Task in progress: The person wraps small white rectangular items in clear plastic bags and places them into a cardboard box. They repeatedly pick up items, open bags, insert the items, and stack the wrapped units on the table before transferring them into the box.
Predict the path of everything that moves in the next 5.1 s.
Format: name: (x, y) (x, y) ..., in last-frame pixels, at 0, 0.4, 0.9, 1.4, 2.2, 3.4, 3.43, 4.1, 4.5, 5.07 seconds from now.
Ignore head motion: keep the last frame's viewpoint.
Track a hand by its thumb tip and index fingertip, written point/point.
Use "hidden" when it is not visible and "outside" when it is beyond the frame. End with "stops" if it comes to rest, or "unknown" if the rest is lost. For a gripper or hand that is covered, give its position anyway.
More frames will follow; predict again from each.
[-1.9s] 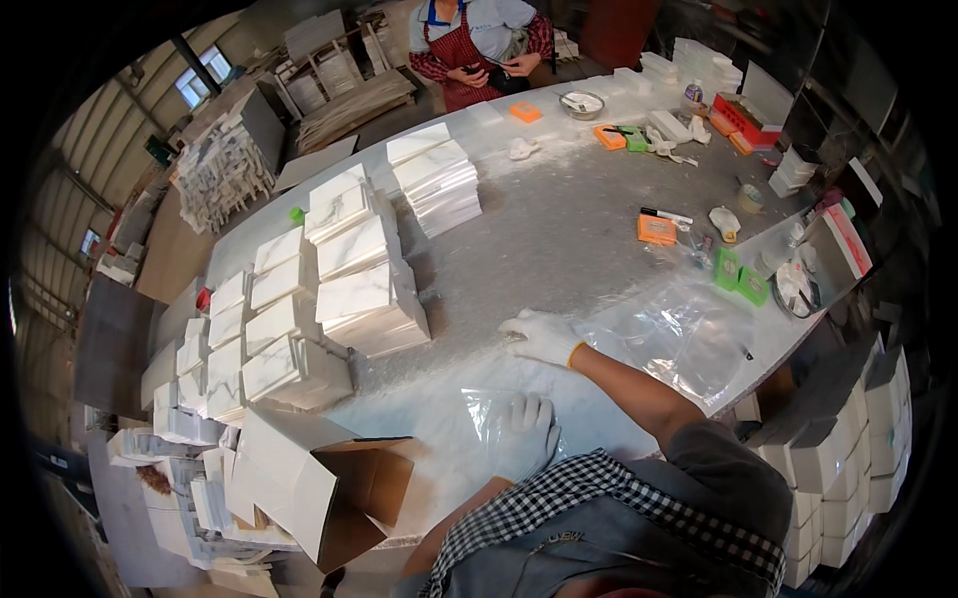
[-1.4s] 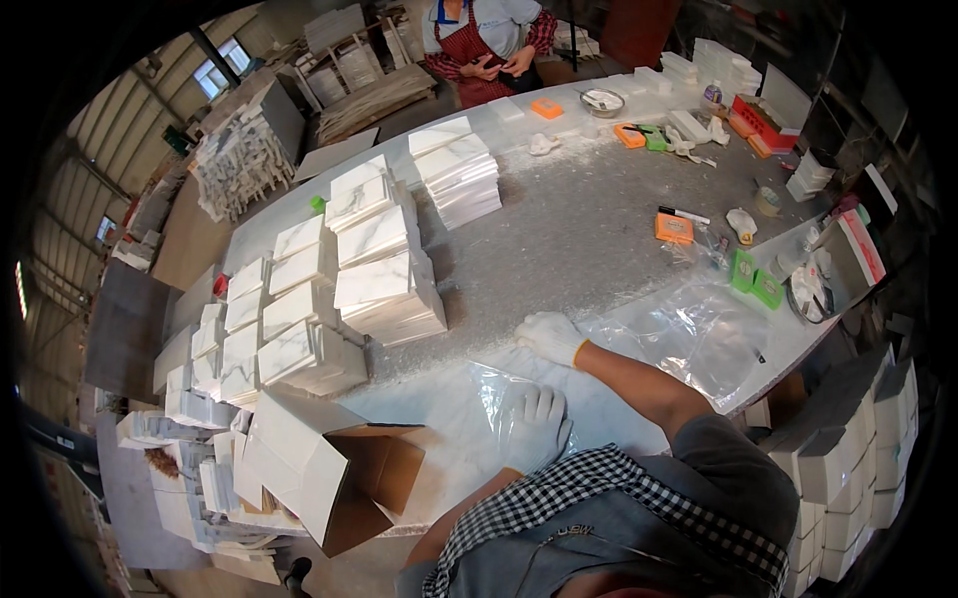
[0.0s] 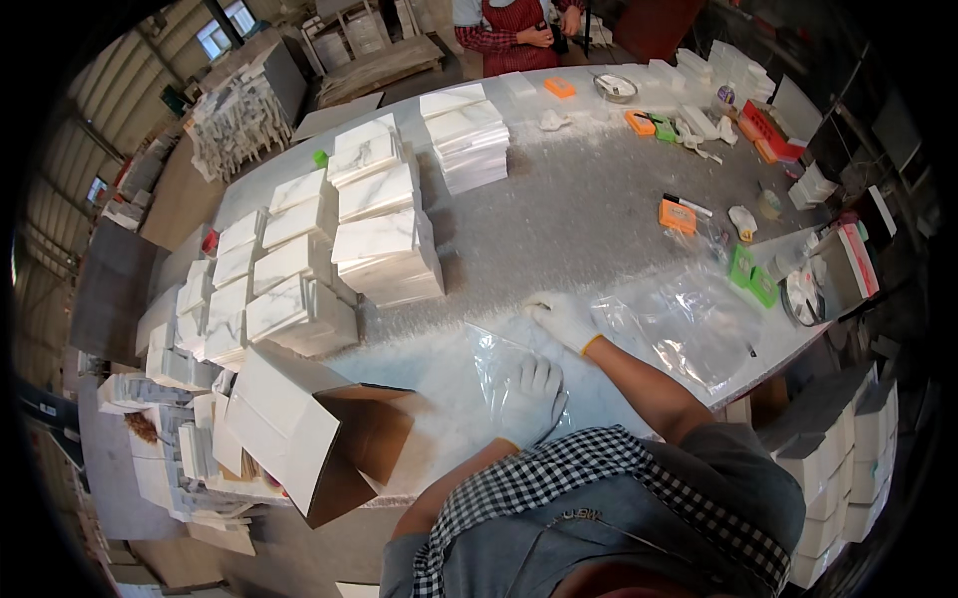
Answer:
clear plastic sheet: (524, 359) (533, 374) (536, 380) (538, 383) (545, 378) (526, 372) (526, 372) (520, 376) (530, 377) (545, 396)
white marble tile: (374, 238) (374, 238) (374, 238) (374, 238) (374, 238) (382, 226) (384, 224) (378, 231) (501, 306) (536, 357)
left hand: (564, 394)/(556, 371) (565, 393)/(558, 369) (561, 391)/(554, 358) (562, 391)/(555, 360) (567, 386)/(560, 347) (381, 265)/(390, 211) (381, 265)/(390, 210) (386, 265)/(387, 211) (495, 324)/(491, 284) (537, 380)/(532, 333)
right hand: (532, 310)/(530, 305) (567, 334)/(557, 325) (603, 403)/(594, 403) (591, 398)/(590, 394) (516, 310)/(512, 294) (526, 305)/(525, 302) stops

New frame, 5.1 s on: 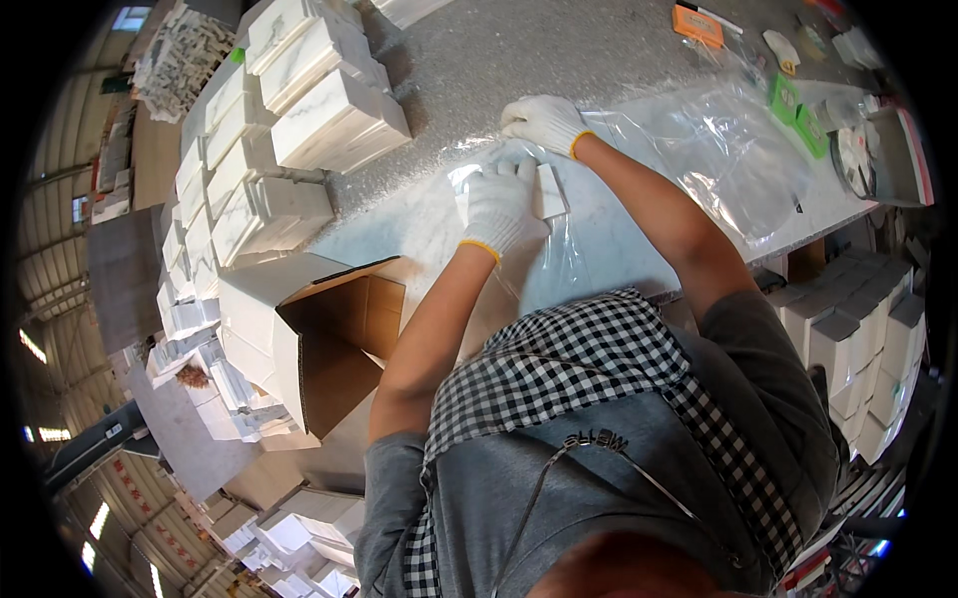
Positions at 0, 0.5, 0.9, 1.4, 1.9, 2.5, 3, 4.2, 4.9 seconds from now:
clear plastic sheet: (551, 236) (554, 233) (554, 232) (547, 229) (537, 233) (533, 239) (531, 247) (548, 260) (536, 299)
white marble tile: (310, 118) (310, 118) (310, 118) (310, 118) (310, 118) (310, 118) (313, 112) (524, 192) (529, 196)
left hand: (537, 220)/(524, 164) (532, 226)/(515, 173) (531, 219)/(518, 173) (535, 225)/(515, 165) (473, 212)/(441, 189) (470, 236)/(452, 224) (324, 138)/(317, 85) (529, 220)/(506, 166) (514, 212)/(508, 151)
right hand: (511, 130)/(508, 126) (511, 129)/(507, 125) (511, 129)/(506, 125) (511, 131)/(506, 126) (534, 181)/(529, 177) (564, 216)/(553, 208) (568, 222)/(553, 212) (603, 320)/(601, 315) (574, 346)/(573, 343)

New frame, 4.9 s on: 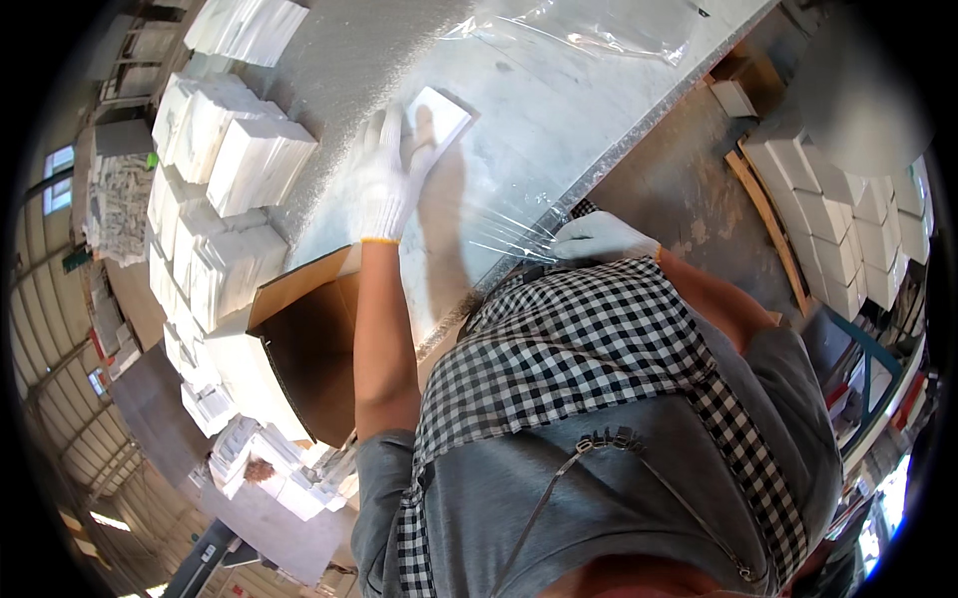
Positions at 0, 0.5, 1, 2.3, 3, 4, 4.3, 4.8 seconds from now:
clear plastic sheet: (501, 227) (461, 210) (315, 93) (398, 114) hidden (336, 83) (305, 117) (442, 180)
white marble tile: (430, 129) (414, 131) (416, 150) (416, 150) (416, 150) hidden hidden hidden
white marble tile: (229, 164) (229, 164) (229, 164) (237, 172) (397, 131) (411, 141) stops
left hand: (429, 153)/(391, 102) (438, 167)/(417, 143) (375, 138)/(383, 146) (384, 137)/(399, 143) (381, 137)/(386, 147) (265, 78)/(276, 74) (230, 137)/(241, 119) (498, 257)/(495, 248)
right hand: (556, 251)/(558, 252) (427, 163)/(435, 168) (263, 12)/(258, 28) (261, 176)/(229, 160) (438, 143)/(386, 114) (364, 80)/(380, 75) (348, 67)/(327, 77) (530, 199)/(524, 191)

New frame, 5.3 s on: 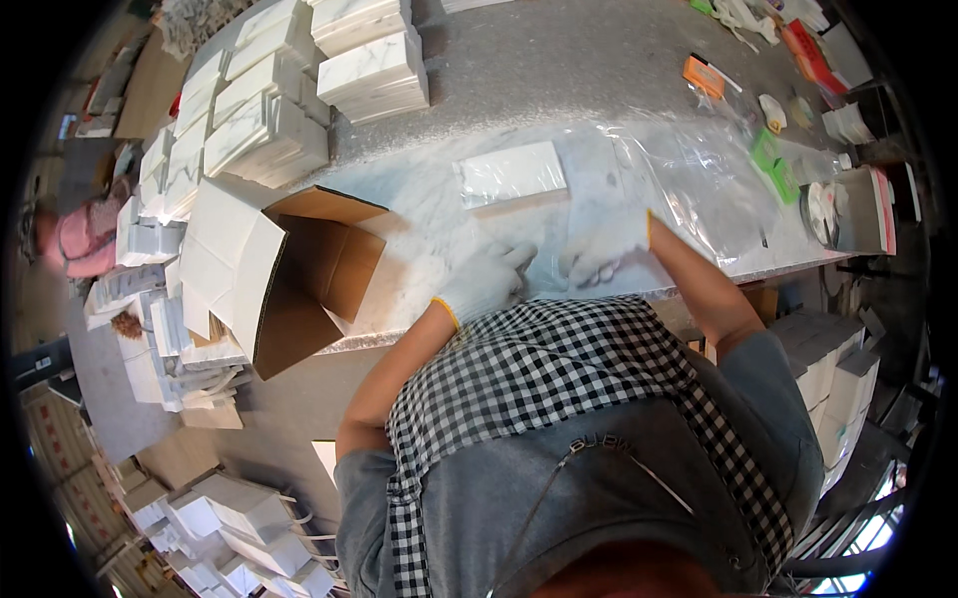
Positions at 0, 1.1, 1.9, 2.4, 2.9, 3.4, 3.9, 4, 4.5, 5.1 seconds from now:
clear plastic sheet: (527, 224) (535, 230) (544, 239) (524, 233) (473, 142) (509, 157) (520, 150) (522, 158) (524, 169) (520, 174)
white marble tile: (362, 63) (387, 89) (504, 175) (508, 168) (506, 174) (516, 175) stops
left hand: (522, 289)/(531, 267) (529, 282)/(550, 259) (516, 290)/(530, 282) (488, 276)/(491, 269) (425, 84)/(436, 82) (415, 108)/(443, 119) (483, 136)/(487, 136) stops
right hand: (575, 281)/(578, 277) (425, 114)/(408, 69) (537, 192)/(506, 146) (570, 211)/(543, 163) (546, 175)/(541, 167) (585, 153)/(581, 142) (546, 121)/(546, 102) (551, 125)/(551, 107) (553, 130)/(549, 120) unknown

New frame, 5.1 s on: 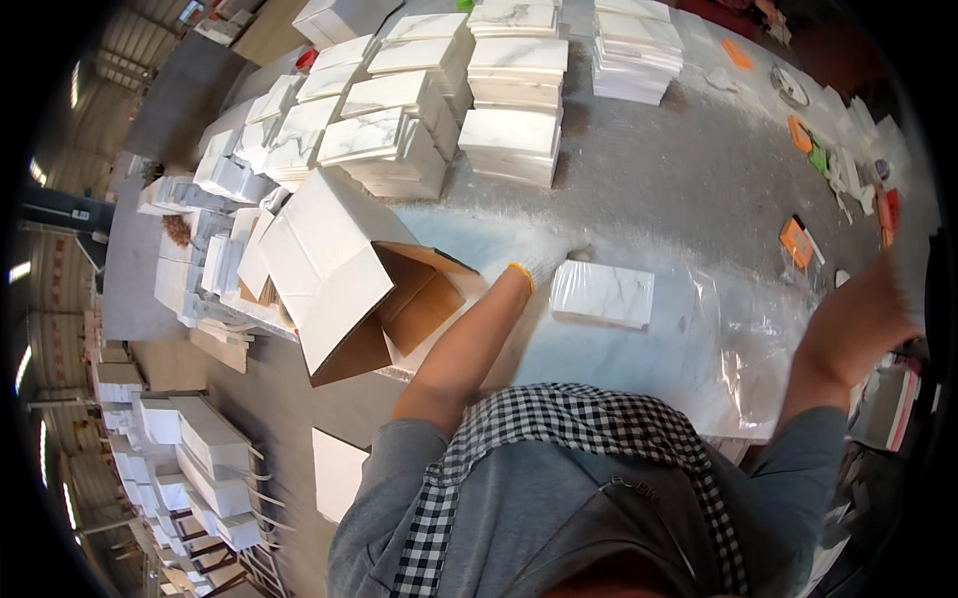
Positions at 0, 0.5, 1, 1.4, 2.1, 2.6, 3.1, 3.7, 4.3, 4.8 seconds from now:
clear plastic sheet: (606, 284) (614, 283) (621, 283) (616, 284) (612, 292) (605, 255) (616, 243) (617, 226) (627, 278) (596, 294)
white marble tile: (507, 130) (507, 130) (507, 130) (505, 130) (515, 125) (598, 289) (621, 291) stops
left hand: (587, 237)/(588, 243) (597, 235)/(593, 244) (600, 253)/(598, 257) (601, 239)/(603, 249) (592, 245)/(595, 248) (584, 227)/(587, 234) (589, 204)/(597, 210) (578, 223)/(594, 225) (589, 280)/(600, 272) (552, 326)/(556, 302)
right hand: (880, 135)/(876, 109) (869, 203)/(868, 188) unknown

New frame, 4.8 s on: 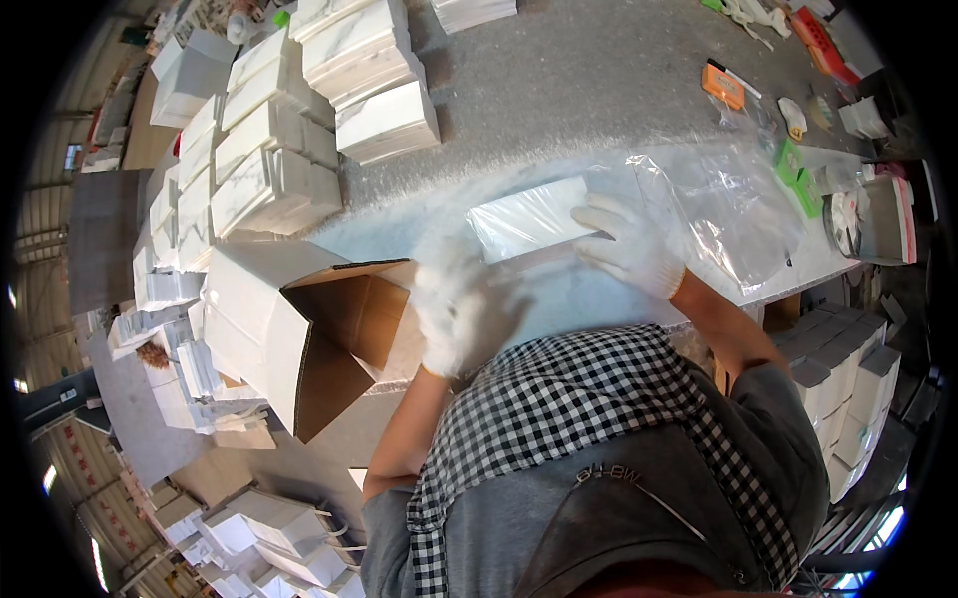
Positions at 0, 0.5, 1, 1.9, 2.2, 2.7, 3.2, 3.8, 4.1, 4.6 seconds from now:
clear plastic sheet: (524, 227) (546, 222) (558, 216) (562, 218) (561, 220) (539, 222) stops
left hand: (493, 281)/(486, 255) (533, 253)/(528, 199) (539, 257)/(531, 199) (549, 255)/(548, 200) (553, 264)/(544, 201) (508, 212)/(478, 192) stops
right hand: (591, 258)/(588, 246) (587, 251)/(585, 239) (590, 248)/(585, 237) (618, 243)/(617, 228) (605, 211)/(610, 174) (554, 191)/(561, 150) (556, 190)/(570, 151) (560, 183)/(579, 142) stops

